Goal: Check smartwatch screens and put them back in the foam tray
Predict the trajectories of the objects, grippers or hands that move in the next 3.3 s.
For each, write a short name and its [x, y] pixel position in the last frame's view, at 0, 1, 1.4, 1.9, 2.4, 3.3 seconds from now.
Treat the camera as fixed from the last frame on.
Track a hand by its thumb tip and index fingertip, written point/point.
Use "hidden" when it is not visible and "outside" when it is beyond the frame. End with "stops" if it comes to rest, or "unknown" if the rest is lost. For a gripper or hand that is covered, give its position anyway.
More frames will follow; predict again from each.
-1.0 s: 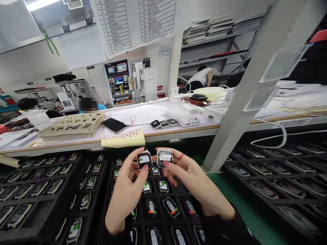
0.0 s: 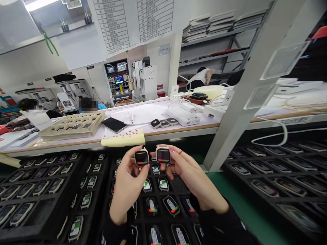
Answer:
smartwatch with silver case: [142, 157] [140, 156] [138, 156] [134, 157] [139, 158] [145, 171]
smartwatch with silver case: [163, 155] [165, 151] [179, 146] [171, 148] [164, 156] hidden
left hand: [148, 164]/[140, 148] [144, 161]/[138, 147] [142, 161]/[137, 146] [142, 162]/[133, 147] [148, 167]/[137, 147] [155, 188]/[145, 155]
right hand: [168, 147]/[157, 147] [170, 146]/[159, 144] [185, 142]/[174, 138] [178, 145]/[166, 140] [162, 162]/[159, 147] [154, 179]/[148, 180]

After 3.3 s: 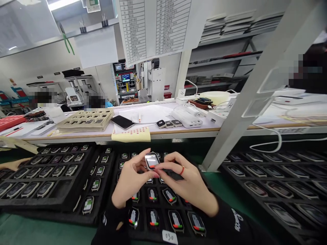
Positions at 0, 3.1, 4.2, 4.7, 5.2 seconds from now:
smartwatch with silver case: [151, 161] [146, 121] [165, 168] [164, 170] [169, 175]
left hand: [160, 174]/[151, 149] [151, 128]/[147, 115] [169, 178]/[168, 154] [169, 181]/[169, 156] [173, 191]/[171, 160]
right hand: [159, 166]/[155, 167] [182, 193]/[181, 203] [172, 166]/[175, 175] [171, 169]/[174, 176] [172, 171]/[159, 164]

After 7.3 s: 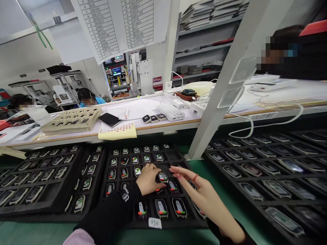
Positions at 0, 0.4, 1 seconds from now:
smartwatch with silver case: [162, 177] [160, 171] [159, 170]
left hand: [167, 188]/[164, 172] [163, 181]/[161, 168] [166, 183]/[161, 166]
right hand: [178, 174]/[171, 168] [173, 177]/[167, 171] [164, 176]/[163, 175]

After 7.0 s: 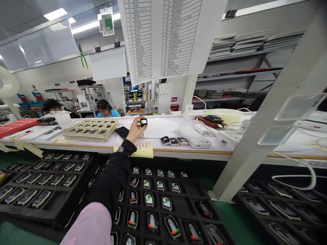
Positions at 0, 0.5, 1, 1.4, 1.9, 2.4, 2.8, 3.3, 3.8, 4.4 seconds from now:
smartwatch with silver case: [143, 122] [163, 167] [171, 199] [171, 201] [171, 203] [172, 204] [171, 206] [172, 209] [176, 207] [188, 204]
clear screen protective film: hidden [198, 213] [173, 200] [173, 202] [173, 205] [174, 206] hidden hidden hidden hidden
left hand: [148, 125]/[144, 118] [170, 182]/[165, 155] [178, 216]/[174, 184] [179, 219]/[174, 186] [179, 223]/[175, 189] [179, 224]/[177, 190] [180, 232]/[172, 191] [179, 226]/[176, 191] [183, 227]/[181, 192] [151, 198]/[149, 178]

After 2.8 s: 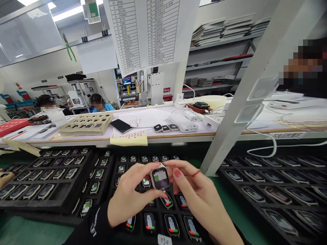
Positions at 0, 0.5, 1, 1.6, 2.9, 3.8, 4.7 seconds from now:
smartwatch with silver case: [160, 178] [162, 179] [165, 179] [178, 180] hidden hidden hidden
smartwatch with green and white screen: [146, 182] [146, 182] [146, 182] [146, 182] [146, 182] [150, 180] [158, 180]
left hand: [168, 196]/[161, 165] [168, 192]/[165, 165] [171, 192]/[169, 166] [147, 179]/[144, 162] [150, 174]/[150, 175] [154, 182]/[151, 181] [155, 182]/[158, 174]
right hand: [171, 167]/[164, 166] [162, 185]/[153, 167] [168, 177]/[157, 168] [174, 185]/[171, 174] [158, 175]/[161, 177] [158, 177]/[155, 175] [157, 179]/[159, 182]

